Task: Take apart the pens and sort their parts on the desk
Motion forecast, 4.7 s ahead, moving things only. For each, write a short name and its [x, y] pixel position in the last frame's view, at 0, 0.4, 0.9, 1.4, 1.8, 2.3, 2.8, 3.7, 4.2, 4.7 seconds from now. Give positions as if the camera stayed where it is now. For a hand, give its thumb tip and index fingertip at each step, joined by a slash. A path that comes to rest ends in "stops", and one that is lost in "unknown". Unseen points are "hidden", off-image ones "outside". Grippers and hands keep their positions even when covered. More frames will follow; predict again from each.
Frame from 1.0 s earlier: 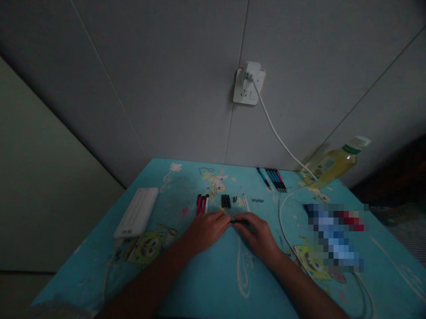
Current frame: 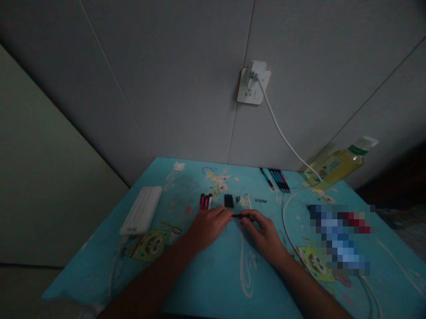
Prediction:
black pen grip section: [244, 216] [243, 218] [244, 220] [244, 217] [255, 207] [250, 209] [232, 199] [225, 199] stops
white ink refill: hidden hidden hidden hidden [230, 208] [218, 197] [218, 198] [227, 203] stops
left hand: [230, 219]/[233, 215] [231, 221]/[233, 219] [231, 222]/[233, 220] [232, 221]/[232, 219] [225, 212]/[226, 212] [216, 201]/[217, 203] [215, 201]/[216, 204] [220, 206]/[220, 210] stops
right hand: [245, 220]/[240, 214] [243, 222]/[239, 217] [242, 223]/[238, 219] [245, 220]/[241, 215] [257, 209]/[254, 204] [251, 212]/[247, 206] [237, 204]/[233, 195] [234, 204]/[230, 202] [246, 197]/[246, 201] [242, 204]/[237, 199]

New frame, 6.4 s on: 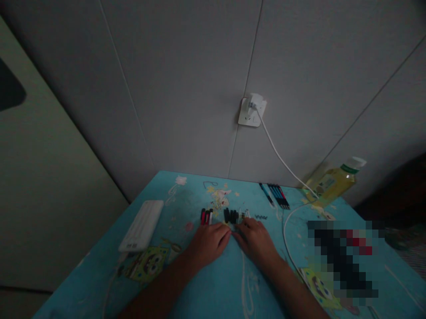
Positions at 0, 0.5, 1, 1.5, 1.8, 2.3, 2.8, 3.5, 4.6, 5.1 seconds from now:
red pen barrel: hidden hidden hidden hidden hidden hidden hidden [227, 227] [196, 216] hidden
left hand: [228, 233]/[229, 238] [228, 234]/[228, 238] [228, 232]/[228, 235] [233, 229]/[233, 219] [235, 225]/[235, 213] [233, 223]/[237, 214] [231, 230]/[240, 225] [225, 214]/[222, 205] [199, 200]/[199, 202] [200, 208]/[200, 207]
right hand: [236, 233]/[236, 229] [244, 228]/[242, 231] [251, 226]/[248, 225] [254, 225]/[253, 230] [254, 225]/[254, 230] [253, 226]/[252, 227] [241, 226]/[236, 221] [232, 227]/[224, 229] [230, 238]/[226, 238] [234, 228]/[235, 231]

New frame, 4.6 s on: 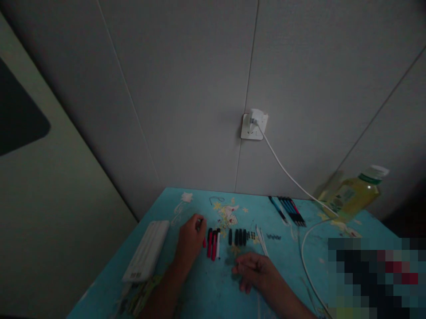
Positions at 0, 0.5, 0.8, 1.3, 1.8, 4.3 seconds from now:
blue pen: [278, 209] [278, 209] [278, 209] [278, 209] [278, 209] [247, 260]
left hand: [205, 220]/[206, 221] [206, 227]/[207, 226] [207, 227]/[207, 226] [206, 227]/[206, 227] [206, 225]/[208, 227] [238, 261]/[245, 259]
right hand: [240, 266]/[236, 264] [244, 253]/[245, 256] [238, 223]/[236, 224] [233, 218]/[230, 214] [288, 220]/[286, 217] [255, 255]/[255, 272]

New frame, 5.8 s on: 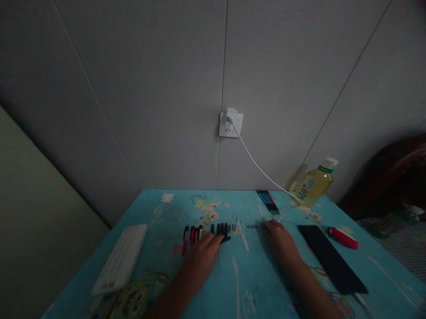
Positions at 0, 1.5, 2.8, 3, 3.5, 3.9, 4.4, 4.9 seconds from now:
blue pen: [220, 241] [228, 254] [230, 246] [227, 243] [228, 254] [227, 250] stops
black pen grip section: [226, 239] [232, 253] [234, 245] [233, 241] [233, 252] [235, 249] stops
left hand: [218, 245]/[225, 237] [226, 258]/[224, 257] [222, 252]/[230, 241] [221, 250]/[228, 240] [228, 258]/[227, 256] [225, 254]/[228, 252] [226, 257]/[227, 259] [225, 254]/[227, 253]
right hand: [268, 228]/[261, 225] [235, 250]/[230, 255] [238, 245]/[234, 244] [240, 243]/[236, 241] [232, 252]/[229, 256] [234, 253]/[229, 250] [233, 250]/[232, 256] [233, 253]/[229, 250]

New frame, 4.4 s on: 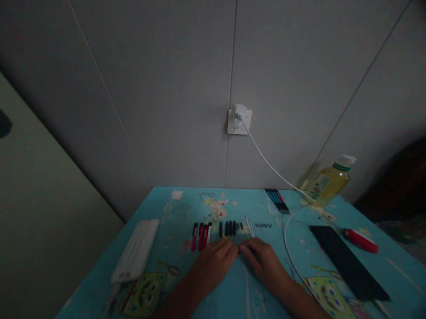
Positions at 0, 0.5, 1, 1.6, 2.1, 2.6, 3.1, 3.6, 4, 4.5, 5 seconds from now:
blue pen: [238, 249] [236, 247] [229, 241] [224, 243] [224, 250] [225, 251] [225, 251] [225, 251] [226, 251] [223, 246] [205, 226]
black pen grip section: [244, 248] [245, 247] [247, 238] [247, 238] [248, 244] [249, 246] [249, 247] [248, 245] [248, 246] [245, 244] [228, 231]
white ink refill: hidden hidden [235, 241] [231, 232] [234, 244] [235, 242] [235, 245] [234, 245] [235, 244] [232, 241] [209, 218]
left hand: [235, 255]/[236, 256] [234, 251]/[236, 250] [229, 243]/[228, 248] [233, 239]/[236, 242] [236, 246]/[239, 248] [239, 250]/[240, 249] [237, 248]/[239, 248] [237, 249]/[235, 254] [237, 250]/[233, 257] [234, 246]/[234, 250] [212, 221]/[217, 220]
right hand: [243, 247]/[241, 253] [242, 250]/[238, 247] [250, 237]/[247, 238] [249, 241]/[248, 234] [248, 248]/[245, 238] [246, 251]/[245, 241] [246, 252]/[244, 238] [246, 250]/[242, 244] [246, 252]/[242, 245] [245, 248]/[239, 241] [228, 234]/[225, 226]

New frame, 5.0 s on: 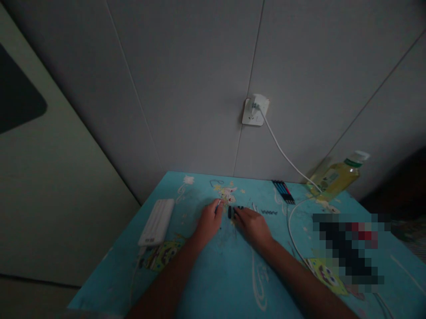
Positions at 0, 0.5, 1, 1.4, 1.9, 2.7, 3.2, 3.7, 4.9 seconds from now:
white ink refill: [220, 201] [222, 206] [241, 218] [231, 211] [241, 214] [263, 216] [259, 219] hidden hidden
left hand: [224, 204]/[227, 204] [225, 208]/[228, 210] [238, 223]/[243, 221] [229, 216]/[229, 218] [236, 221]/[240, 225] [229, 221]/[229, 215] [223, 221]/[227, 217] [224, 222]/[231, 216] [224, 222]/[232, 215]
right hand: [238, 216]/[234, 210] [234, 218]/[232, 213] [248, 211]/[242, 214] [264, 204]/[260, 204] [244, 221]/[237, 219] [264, 204]/[260, 205] [257, 209]/[254, 208] [254, 213]/[251, 212] [250, 213]/[245, 208]

